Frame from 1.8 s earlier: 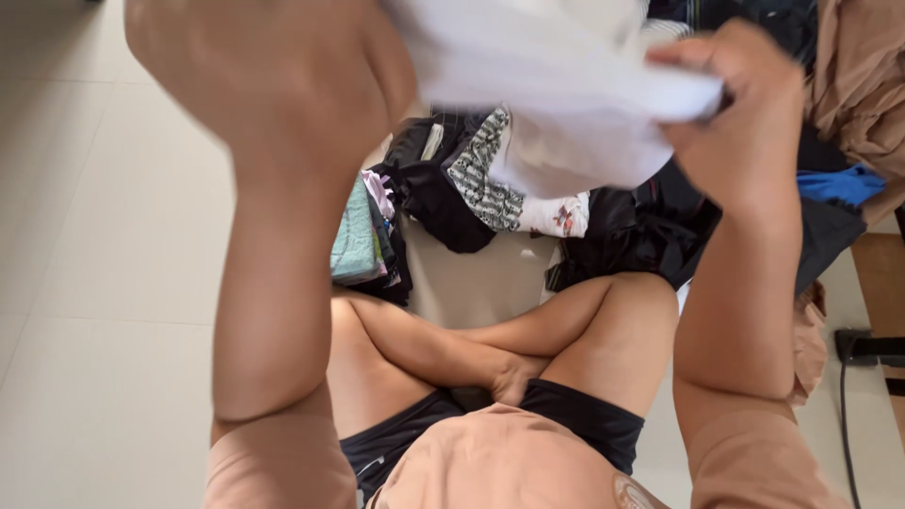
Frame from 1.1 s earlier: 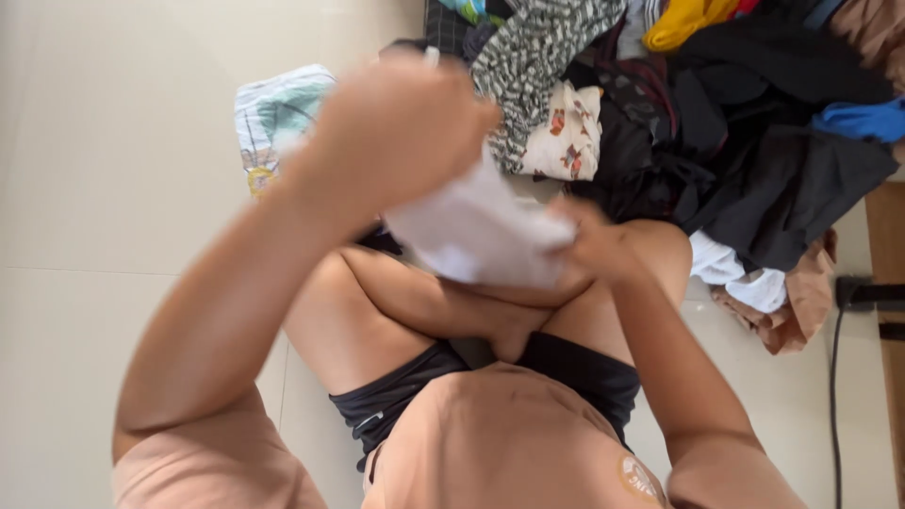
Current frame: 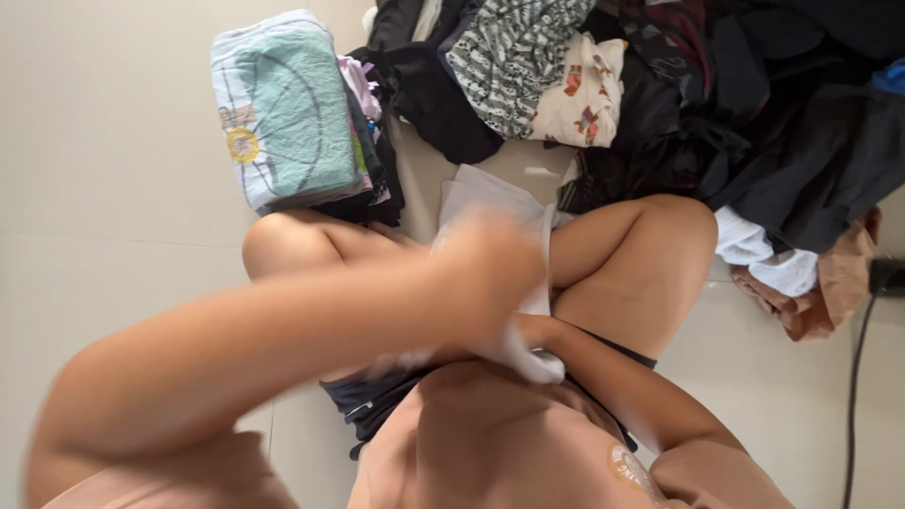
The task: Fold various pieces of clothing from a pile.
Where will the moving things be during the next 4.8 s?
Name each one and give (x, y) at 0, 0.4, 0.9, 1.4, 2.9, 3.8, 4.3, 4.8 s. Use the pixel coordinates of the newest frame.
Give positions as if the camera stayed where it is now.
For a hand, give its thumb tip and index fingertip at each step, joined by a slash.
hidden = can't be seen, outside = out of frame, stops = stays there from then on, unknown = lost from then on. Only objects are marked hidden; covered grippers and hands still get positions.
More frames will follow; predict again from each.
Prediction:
white drawstring shorts: (506, 226) (486, 265) (493, 252) (499, 146) (499, 270) (496, 230) (252, 80) (263, 93)
left hand: (527, 376)/(479, 297) (454, 359)/(481, 300) (456, 303)/(466, 295) (424, 178)/(461, 157) (443, 290)/(423, 262) (459, 238)/(438, 236) (205, 116)/(167, 98) (252, 157)/(235, 125)
right hand: (469, 395)/(453, 419) (497, 356)/(466, 319) (483, 348)/(489, 297) (595, 227)/(581, 181) (519, 312)/(496, 296) (517, 257)/(514, 230) (310, 110)/(305, 78) (296, 211)/(258, 164)

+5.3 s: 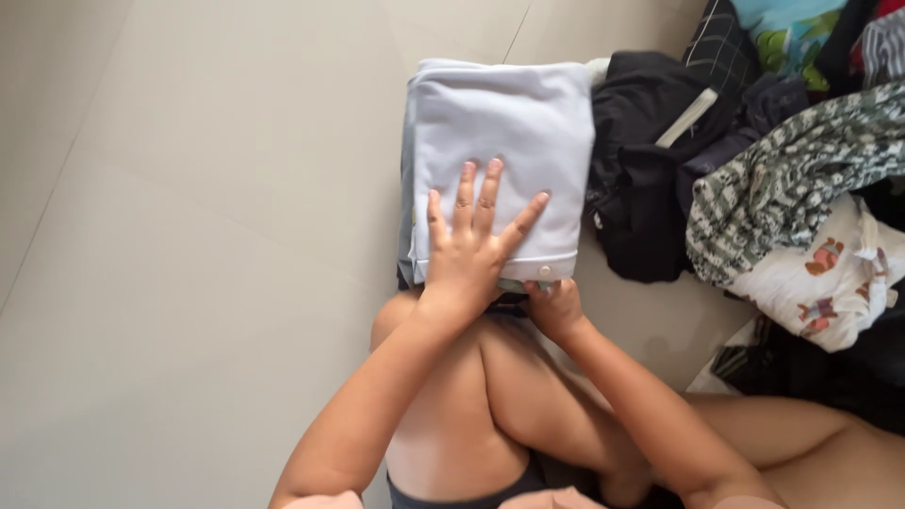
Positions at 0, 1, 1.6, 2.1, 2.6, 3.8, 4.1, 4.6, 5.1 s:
stack of folded clothes: (488, 233) (464, 168) (449, 252) stops
black shorts with red print: (651, 120) (631, 132) (632, 219) (637, 343) (689, 375) (473, 143) (428, 138) (426, 123) (426, 123)
white face-print garment: (598, 68) (598, 68) (598, 68) (598, 68) (598, 68) (598, 68) (598, 68) (598, 68) (623, 344)
left hand: (500, 235)/(545, 194) (535, 211)/(527, 113) (612, 354)/(584, 293) (617, 351)/(620, 352) (656, 430)/(652, 386) (427, 249)/(368, 194) (388, 217)/(339, 181) (542, 341)/(523, 312) (610, 367)/(571, 324)
right hand: (523, 288)/(528, 273) (588, 201)/(611, 136) (663, 273)/(664, 251) (660, 438)/(673, 407) (732, 425)/(739, 442) (525, 227)/(560, 113) (481, 184)/(506, 125) (560, 307)/(565, 272) (694, 361)/(755, 356)

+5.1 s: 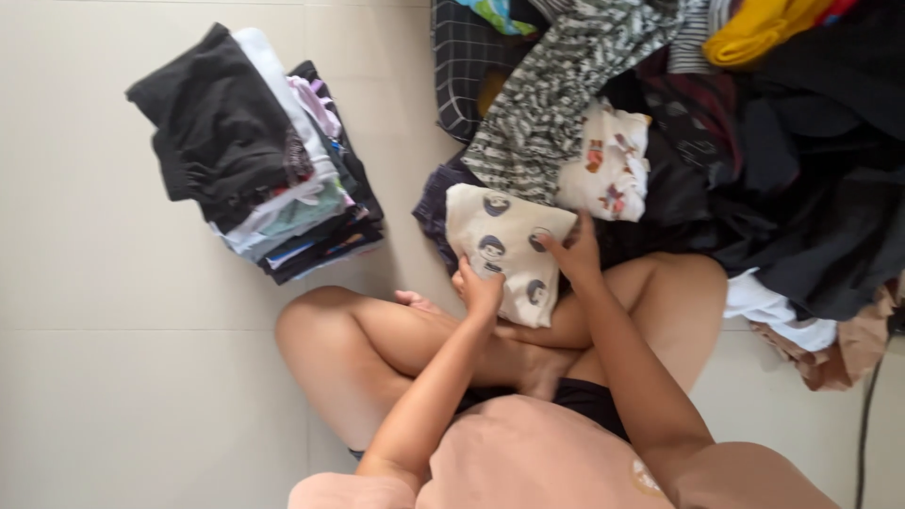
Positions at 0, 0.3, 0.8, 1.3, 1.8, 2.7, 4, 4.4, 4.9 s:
white face-print garment: (509, 252) (519, 257) (475, 334) (213, 244) (130, 153) (191, 188) stops
purple printed pants: (441, 205) (441, 205) (441, 205) (441, 205) (441, 205) (482, 249) (515, 346) (572, 323) (511, 419)
left hand: (503, 274)/(461, 254) (472, 256)/(477, 252) (433, 282)/(458, 266) (250, 293)/(208, 228) (173, 226)/(104, 201) (488, 311)/(471, 293) (526, 429)/(471, 349) (571, 445)/(601, 404) outside/(524, 482)
right hand: (550, 235)/(587, 208) (515, 275)/(525, 248) (505, 338)/(509, 291) (376, 235)/(355, 160) (270, 166)/(270, 112) (517, 272)/(519, 263) (556, 382)/(548, 356) (563, 361)/(567, 314) (543, 476)/(541, 450)

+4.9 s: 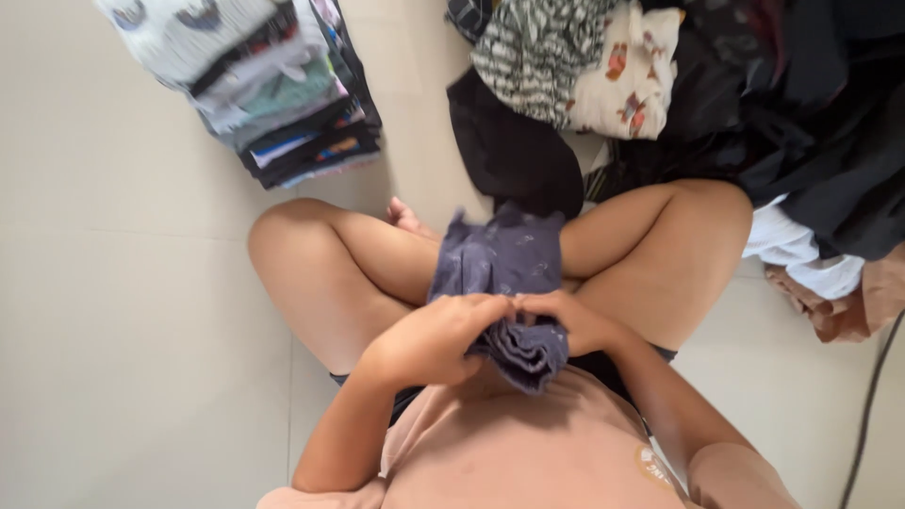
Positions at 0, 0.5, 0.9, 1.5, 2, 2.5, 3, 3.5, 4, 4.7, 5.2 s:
purple printed pants: (502, 290) (506, 241) (504, 259) outside (232, 33) stops
plain black pants: (516, 153) (516, 153) (516, 153) (516, 153) (516, 153) (516, 153) (521, 150) (526, 181) (585, 233) (575, 303) (526, 260)
left hand: (477, 359)/(508, 320) (489, 292)/(516, 258) (467, 271)/(473, 264) outside (262, 122)/(238, 73) (307, 130)/(276, 75) (467, 189)/(469, 158) (502, 191)/(468, 187) (580, 218)/(563, 147) (534, 377)/(585, 340) (506, 251)/(474, 240)
right hand: (530, 349)/(530, 327) (524, 271)/(556, 222) (539, 287)/(526, 260) outside (331, 104)/(288, 63) (350, 125)/(312, 77) (541, 197)/(559, 161) (545, 204)/(535, 182) (590, 299)/(594, 217) (595, 367)/(566, 342) (547, 272)/(555, 244)

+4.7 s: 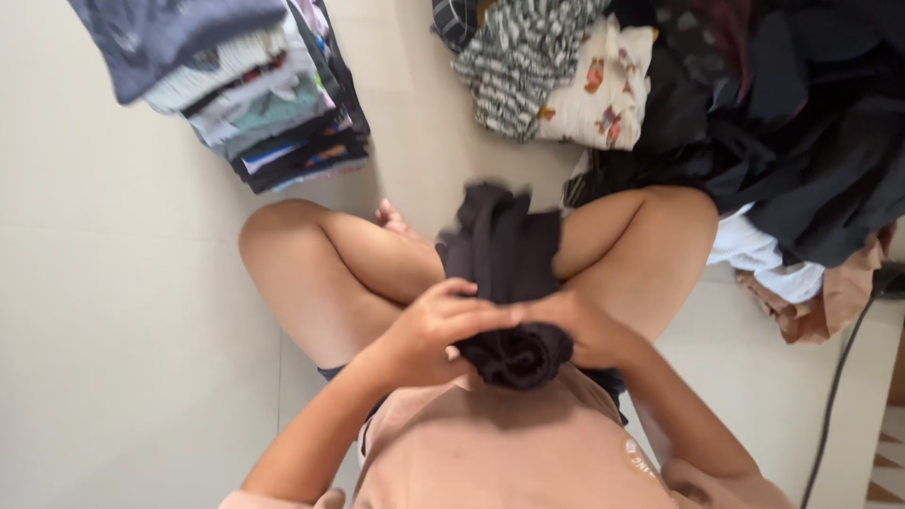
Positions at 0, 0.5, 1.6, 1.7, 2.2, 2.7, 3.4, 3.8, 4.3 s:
plain black pants: (506, 283) (482, 242) outside (192, 29) (213, 2) (186, 18) stops
white bear-print garment: (600, 88) (600, 88) (600, 88) (600, 88) (600, 88) (600, 88) (643, 117) (628, 123) (600, 190)
black-and-white patterned pants: (523, 59) (523, 59) (523, 59) (523, 59) (523, 59) (523, 59) (590, 30) (586, 34) (561, 100)
left hand: (469, 354)/(512, 318) (461, 234)/(435, 224) (87, 83)/(31, 11) (158, 126)/(137, 71) (270, 97)/(228, 33) (305, 118)/(288, 98) (561, 152)/(506, 120) (551, 162)/(539, 138) (539, 219)/(502, 195)
right hand: (532, 344)/(506, 322) (500, 255)/(512, 228) outside (234, 65)/(211, 56) (262, 92)/(236, 45) (406, 159)/(385, 135) (620, 164)/(679, 132) (601, 150)/(648, 146) (606, 214)/(614, 186)

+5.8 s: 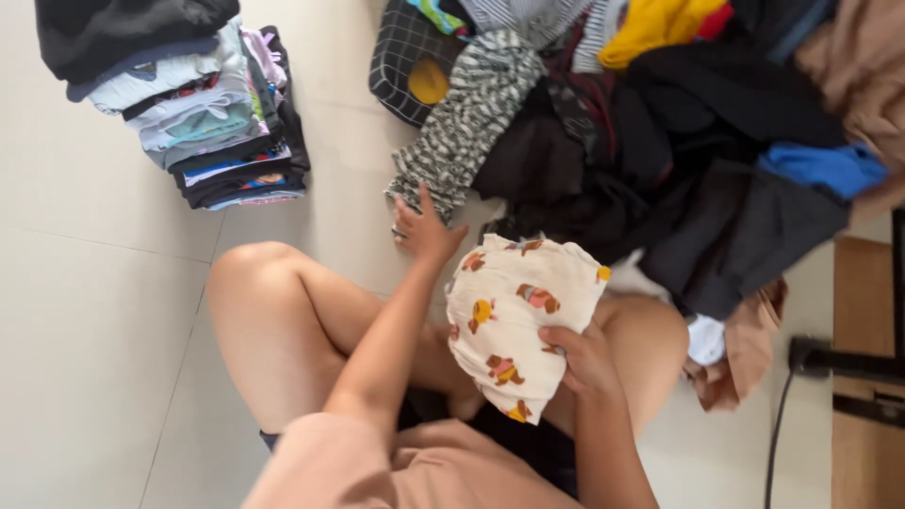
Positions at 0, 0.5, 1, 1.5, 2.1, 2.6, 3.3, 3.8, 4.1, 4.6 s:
stack of folded clothes: (219, 134) (219, 134) (219, 134) (219, 134) (228, 163) (233, 166) (213, 130) stops
white bear-print garment: (520, 318) (440, 194) (347, 173) (351, 175) (376, 167) (376, 167) (377, 160) (373, 163) (358, 156) (358, 156)
black-and-white patterned pants: (464, 130) (489, 308) (469, 233) (489, 253) (517, 267) (517, 267) (517, 267) (517, 267) (501, 300) (485, 315)
left hand: (466, 228)/(424, 185) (499, 347)/(511, 334) (487, 370)/(502, 352) (470, 372)/(492, 346) (269, 214)/(278, 212) (274, 220)/(259, 227) (350, 205)/(341, 185) (427, 250)/(418, 239) (480, 345)/(484, 316) (501, 260)/(469, 213)
right hand: (545, 332)/(546, 296) (454, 199)/(429, 167) (332, 215)/(336, 172) (357, 242)/(351, 195) (300, 222)/(301, 201) (288, 235)/(289, 231) (346, 211)/(347, 179) (397, 229)/(403, 196) (490, 306)/(495, 283) (488, 312)/(502, 310)

